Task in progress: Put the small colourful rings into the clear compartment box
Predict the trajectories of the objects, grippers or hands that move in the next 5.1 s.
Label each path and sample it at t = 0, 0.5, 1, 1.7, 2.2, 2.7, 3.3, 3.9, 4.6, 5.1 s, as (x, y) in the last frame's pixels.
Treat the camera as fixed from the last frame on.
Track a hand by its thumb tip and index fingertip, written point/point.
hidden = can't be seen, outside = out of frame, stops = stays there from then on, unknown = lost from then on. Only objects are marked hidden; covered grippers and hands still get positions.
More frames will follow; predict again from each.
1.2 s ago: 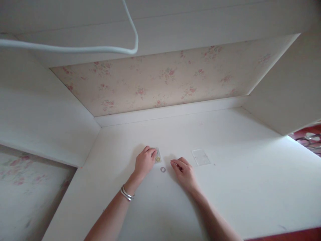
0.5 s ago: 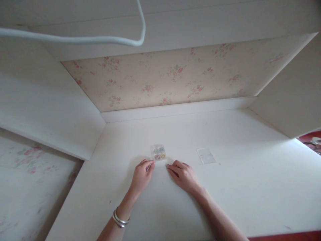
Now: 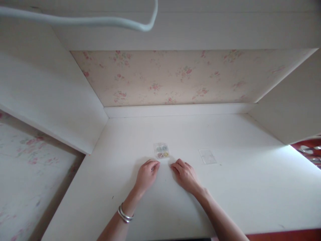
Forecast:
clear compartment box: (161, 151) (161, 151) (161, 151) (161, 151) (161, 151) (161, 151) (161, 151) (162, 151) (170, 165) (168, 166)
clear plastic lid: (208, 156) (208, 156) (208, 156) (208, 156) (208, 156) (208, 156) (208, 156) (205, 156) (178, 164) (171, 164)
left hand: (159, 164)/(162, 166) (158, 165)/(161, 168) (157, 165)/(160, 168) (160, 167)/(163, 169) (174, 171)/(175, 172) (170, 152)/(170, 155) (162, 145)/(163, 146) (158, 153)/(156, 146) (173, 179)/(166, 155) (170, 179)/(165, 156)
right hand: (174, 168)/(171, 168) (173, 169)/(170, 170) (169, 154)/(167, 154) (183, 154)/(182, 156) (188, 160)/(185, 161) (189, 159)/(185, 160) (192, 159)/(188, 160) (206, 163)/(201, 157) (190, 165)/(185, 161) (178, 167)/(175, 160)

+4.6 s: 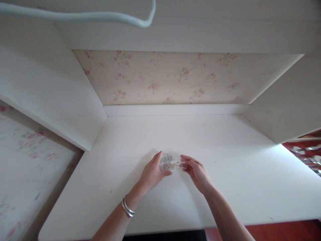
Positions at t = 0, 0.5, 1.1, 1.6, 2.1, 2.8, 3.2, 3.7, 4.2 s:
clear compartment box: (168, 162) (165, 163) (165, 163) (164, 163) (165, 163) (165, 162) (166, 162) (217, 135) (220, 134)
clear plastic lid: (175, 161) (168, 161) (166, 160) (166, 159) (166, 159) (165, 159) (166, 159) (216, 133) (220, 132)
left hand: (170, 173)/(163, 151) (167, 174)/(162, 153) (167, 173)/(163, 153) (165, 172)/(162, 154) (166, 175)/(162, 155) (166, 173)/(161, 153) (166, 177)/(161, 154) (164, 169)/(163, 159) (162, 166)/(163, 161)
right hand: (186, 160)/(181, 157) (175, 162)/(171, 157) (171, 163)/(168, 155) (167, 167)/(166, 155) (173, 169)/(169, 154) (170, 170)/(170, 152) (166, 165)/(168, 151) (212, 137)/(218, 132) (216, 135)/(220, 129)

